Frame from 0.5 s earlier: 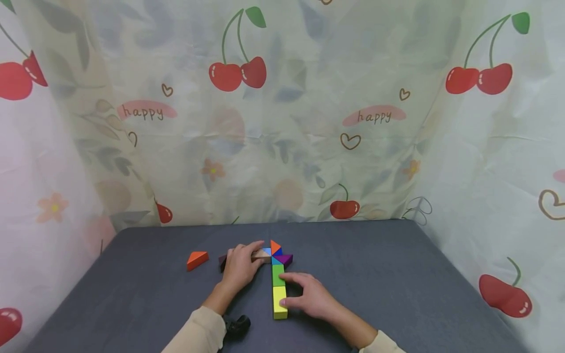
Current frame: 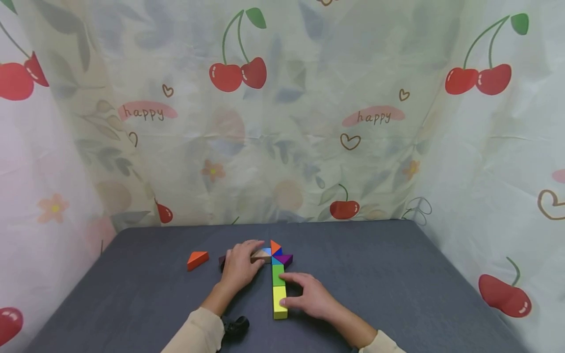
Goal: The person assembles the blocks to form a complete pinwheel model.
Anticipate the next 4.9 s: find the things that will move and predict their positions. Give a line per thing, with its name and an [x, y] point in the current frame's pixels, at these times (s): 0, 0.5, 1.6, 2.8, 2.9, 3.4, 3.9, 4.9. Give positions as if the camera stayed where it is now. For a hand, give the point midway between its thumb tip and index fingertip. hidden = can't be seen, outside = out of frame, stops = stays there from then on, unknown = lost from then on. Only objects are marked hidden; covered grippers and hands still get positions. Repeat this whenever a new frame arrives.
dark brown triangular block: [222, 262] hidden [222, 261] [237, 268] [240, 269] [255, 269] [260, 268] [265, 264]
left hand: [265, 248] [259, 250] [232, 257] [245, 267] [247, 269] [261, 269] [265, 269] [266, 265]

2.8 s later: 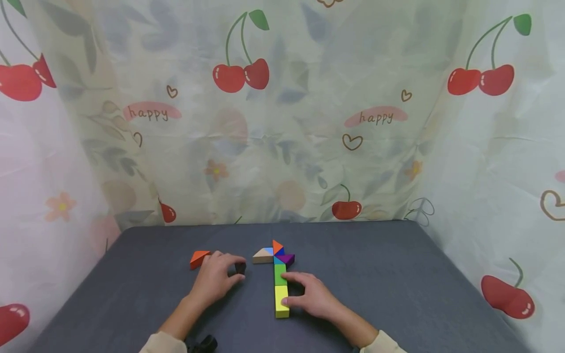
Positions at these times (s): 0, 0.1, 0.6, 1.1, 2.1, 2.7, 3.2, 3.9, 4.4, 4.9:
dark brown triangular block: [239, 267] [242, 268] [257, 269] [262, 268] [267, 263] stops
left hand: [247, 267] [250, 268] [263, 268] [267, 268] [268, 264] [268, 262] [268, 262] [255, 255] [233, 251] [215, 255]

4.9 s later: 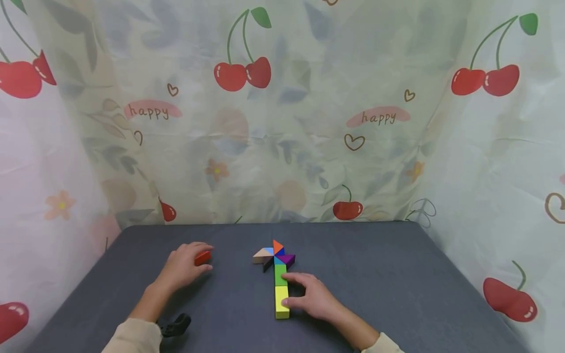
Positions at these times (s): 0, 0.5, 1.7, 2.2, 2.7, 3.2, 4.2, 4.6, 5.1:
orange triangular block: [203, 258] [200, 256] [206, 255] [219, 248] [232, 246] [243, 251] [257, 277] [258, 277] [263, 275]
left hand: [216, 254] [209, 254] [211, 251] [223, 245] [236, 243] [247, 248] [261, 271] [259, 274] [265, 276]

